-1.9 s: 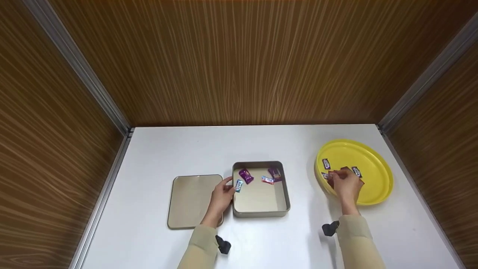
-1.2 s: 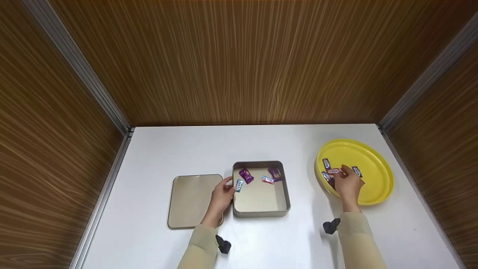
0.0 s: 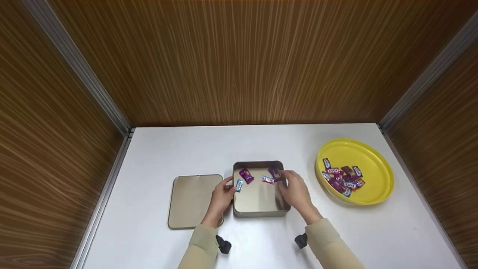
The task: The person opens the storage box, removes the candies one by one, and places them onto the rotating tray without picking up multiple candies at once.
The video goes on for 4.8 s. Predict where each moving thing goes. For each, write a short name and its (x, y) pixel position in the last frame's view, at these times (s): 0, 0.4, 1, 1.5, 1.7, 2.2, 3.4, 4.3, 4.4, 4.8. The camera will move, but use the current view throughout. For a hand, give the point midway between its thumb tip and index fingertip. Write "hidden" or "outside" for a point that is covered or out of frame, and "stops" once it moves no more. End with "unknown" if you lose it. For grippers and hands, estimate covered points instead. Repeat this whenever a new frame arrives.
red, white and blue wrapped candy: (267, 180) (267, 180) (267, 179) hidden hidden hidden (266, 195) (312, 179) (319, 178) (344, 181)
right hand: (282, 175) (272, 179) (266, 183) (267, 185) (267, 188) (266, 189) (271, 194) (316, 181) (322, 179) (349, 180)

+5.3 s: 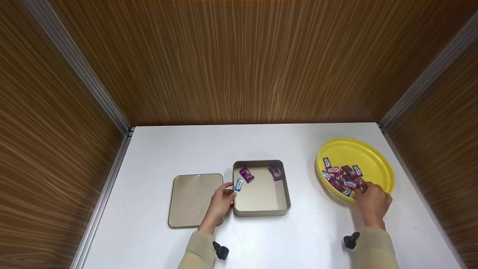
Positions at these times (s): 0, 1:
right hand: (363, 185) (345, 178)

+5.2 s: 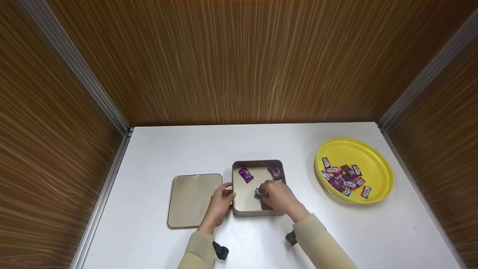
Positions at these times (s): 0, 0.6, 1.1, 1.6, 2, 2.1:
blue and white wrapped candy: (260, 193) (272, 186) (288, 178) (313, 165) (327, 167) (327, 168)
right hand: (265, 192) (278, 188) (295, 180) (318, 167) (334, 164) (334, 164)

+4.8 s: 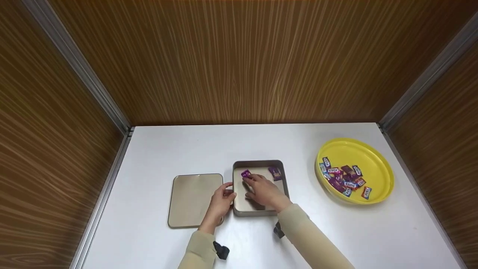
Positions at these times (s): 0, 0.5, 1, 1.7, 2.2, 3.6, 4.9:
bright purple wrapped candy: (246, 175) (254, 183) (257, 189) (261, 197) (264, 194) (313, 173) (337, 164)
right hand: (248, 184) (258, 188) (262, 192) (264, 196) (269, 191) (320, 172) (346, 163)

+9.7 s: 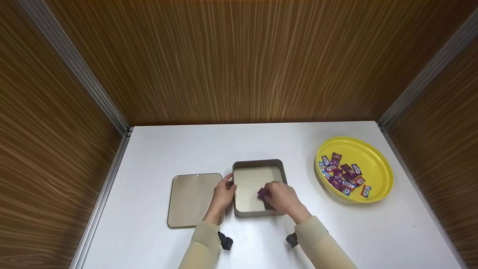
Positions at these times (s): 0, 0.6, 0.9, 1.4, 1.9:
dark purple and gold wrapped candy: (263, 193) (273, 183) (286, 178) (312, 169) (331, 167)
right hand: (268, 192) (279, 185) (291, 180) (317, 171) (336, 169)

